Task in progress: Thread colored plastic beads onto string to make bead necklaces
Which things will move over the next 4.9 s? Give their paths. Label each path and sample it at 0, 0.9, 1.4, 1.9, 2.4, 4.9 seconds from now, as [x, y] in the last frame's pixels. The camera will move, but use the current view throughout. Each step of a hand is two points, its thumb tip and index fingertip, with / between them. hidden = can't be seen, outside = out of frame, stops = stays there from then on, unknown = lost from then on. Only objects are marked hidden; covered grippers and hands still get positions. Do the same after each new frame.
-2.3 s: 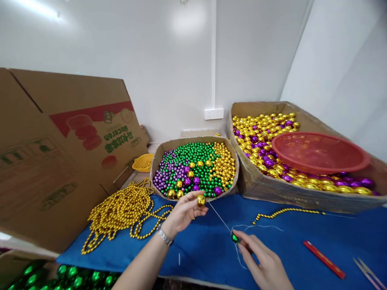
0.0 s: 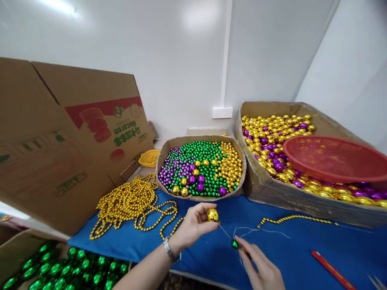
long needle with white thread: [225, 232] [222, 220] [221, 214] [219, 216] [222, 227] [208, 234]
small green bead: [235, 244] [237, 241] [237, 239] [236, 239] [235, 242] [248, 221]
medium gold bead: [213, 215] [224, 223] [230, 227] [227, 227] [228, 234] [250, 243]
small purple bead: hidden hidden hidden [207, 200] [219, 223] hidden
left hand: [219, 227]/[217, 208] [190, 180]/[193, 176] [190, 172]/[192, 171] [207, 199]/[207, 195] [220, 218]/[220, 220] [110, 225]/[104, 220]

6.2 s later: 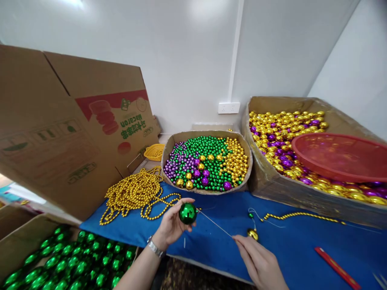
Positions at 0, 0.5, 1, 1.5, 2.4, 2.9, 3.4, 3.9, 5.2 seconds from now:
long needle with white thread: [216, 225] [222, 231] [226, 234] [219, 216] [235, 206] [232, 207] [225, 217] [238, 212] [231, 210]
large green bead: [187, 213] [203, 220] [209, 220] [229, 228] [246, 221] [242, 222] [233, 227] [241, 230] [246, 245]
small gold bead: hidden hidden hidden hidden hidden [225, 194] [222, 209] hidden [252, 259]
left hand: [182, 205]/[192, 200] [206, 229]/[207, 205] [213, 229]/[212, 209] [211, 209]/[215, 197] [229, 176]/[231, 175] [224, 192]/[226, 190] [226, 210]/[224, 206] [239, 208]/[235, 206] [215, 192]/[218, 185]
right hand: [241, 245]/[233, 238] [239, 244]/[230, 237] [240, 247]/[232, 241] [242, 243]/[236, 238] [259, 242]/[252, 236] [257, 243]/[250, 237] [248, 248]/[240, 239] [243, 229]/[236, 216] [249, 236]/[240, 227]

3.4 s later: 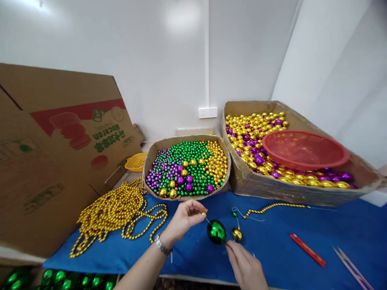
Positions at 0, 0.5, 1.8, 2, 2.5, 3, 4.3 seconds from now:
long needle with white thread: [209, 222] [218, 216] [213, 215] [211, 217] [212, 224] [213, 226] [211, 211]
large green bead: [216, 232] [223, 233] [227, 248] stops
small gold bead: [204, 215] hidden [230, 265] stops
medium purple bead: hidden hidden [197, 202] [194, 203] [197, 211] [200, 214] [220, 223]
left hand: [207, 216]/[206, 211] [217, 212]/[214, 210] [196, 199]/[199, 191] [195, 203]/[198, 195] [200, 215]/[202, 203] [203, 218]/[201, 203] [197, 196]/[200, 192]
right hand: [231, 250]/[224, 243] [225, 232]/[218, 220] [230, 239]/[222, 230] [229, 238]/[221, 231] [228, 241]/[220, 232] [228, 242]/[219, 236] [232, 240]/[225, 232]

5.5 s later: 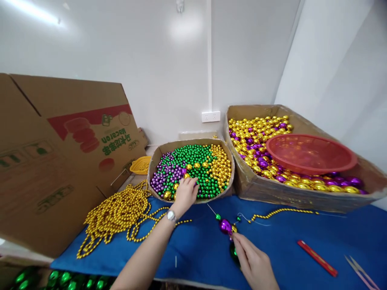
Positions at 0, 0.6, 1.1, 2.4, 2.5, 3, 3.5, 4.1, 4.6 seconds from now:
long needle with white thread: [213, 211] [217, 212] [210, 215] [209, 220] [211, 222] [212, 224] [216, 221] [210, 223] [210, 225]
medium purple bead: [225, 226] [229, 227] [222, 229] [220, 232] [222, 234] [224, 236] [226, 234] [222, 236] [222, 237]
small green bead: [218, 217] [222, 217] [215, 219] [213, 224] [214, 226] [216, 229] [219, 225] [214, 227] [214, 228]
medium gold bead: hidden hidden [186, 191] [203, 213] [203, 213] [204, 216] [212, 214] [205, 217] [204, 218]
left hand: [199, 186]/[201, 181] [186, 175]/[187, 173] [188, 192]/[189, 187] [205, 217]/[203, 205] [203, 215]/[202, 206] [207, 222]/[205, 209] [180, 192]/[183, 195] [192, 202]/[194, 199] [196, 207]/[194, 204]
right hand: [238, 243]/[230, 235] [241, 245]/[234, 236] [234, 245]/[226, 237] [234, 246]/[225, 238] [233, 246]/[227, 238] [230, 246]/[231, 240] [231, 240]/[233, 237] [228, 244]/[229, 239] [229, 246]/[228, 242]

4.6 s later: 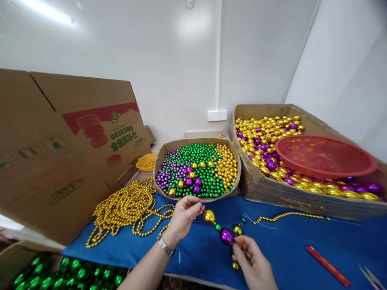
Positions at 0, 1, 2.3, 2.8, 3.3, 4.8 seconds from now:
long needle with white thread: [215, 223] [211, 208] hidden [253, 209] [224, 221] [220, 244]
medium purple bead: [226, 236] hidden [210, 218] stops
small green bead: [218, 227] hidden [204, 222] stops
medium gold bead: [209, 217] [217, 226] [204, 229] stops
small purple bead: [203, 207] hidden [210, 237] stops
left hand: [201, 205]/[200, 202] [207, 194]/[206, 197] [104, 248]/[102, 244] unknown
right hand: [234, 246]/[233, 241] [215, 216]/[210, 219] unknown

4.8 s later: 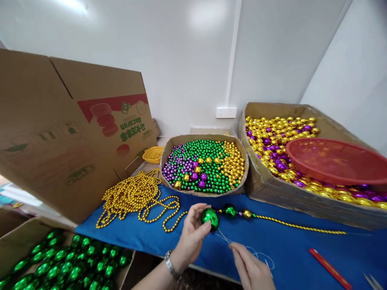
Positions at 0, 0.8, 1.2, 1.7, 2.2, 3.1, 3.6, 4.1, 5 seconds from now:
long needle with white thread: [223, 236] [225, 240] [227, 241] [224, 220] [238, 208] [228, 215] [241, 212] [230, 210] [225, 218]
large green bead: [209, 219] [212, 224] [214, 226] [235, 232] [247, 226] [234, 228] [241, 232] [246, 224] [246, 224]
small gold bead: hidden hidden hidden hidden [224, 176] [222, 202] [237, 213] [254, 224] [254, 224]
medium purple bead: hidden hidden hidden hidden hidden hidden [205, 183] [207, 188] [212, 198]
left hand: [211, 223]/[206, 207] [216, 232]/[210, 211] [220, 236]/[213, 213] [219, 191]/[223, 188] [224, 179]/[226, 177] [226, 203]/[222, 197] [237, 211]/[234, 210] [208, 187]/[207, 181] [214, 198]/[214, 191]
right hand: [238, 254]/[228, 245] [237, 255]/[229, 247] [237, 254]/[230, 246] [248, 244]/[241, 241] [254, 244]/[247, 239] [247, 247]/[241, 241] [249, 234]/[244, 218] [243, 232]/[236, 223] [240, 239]/[231, 231]

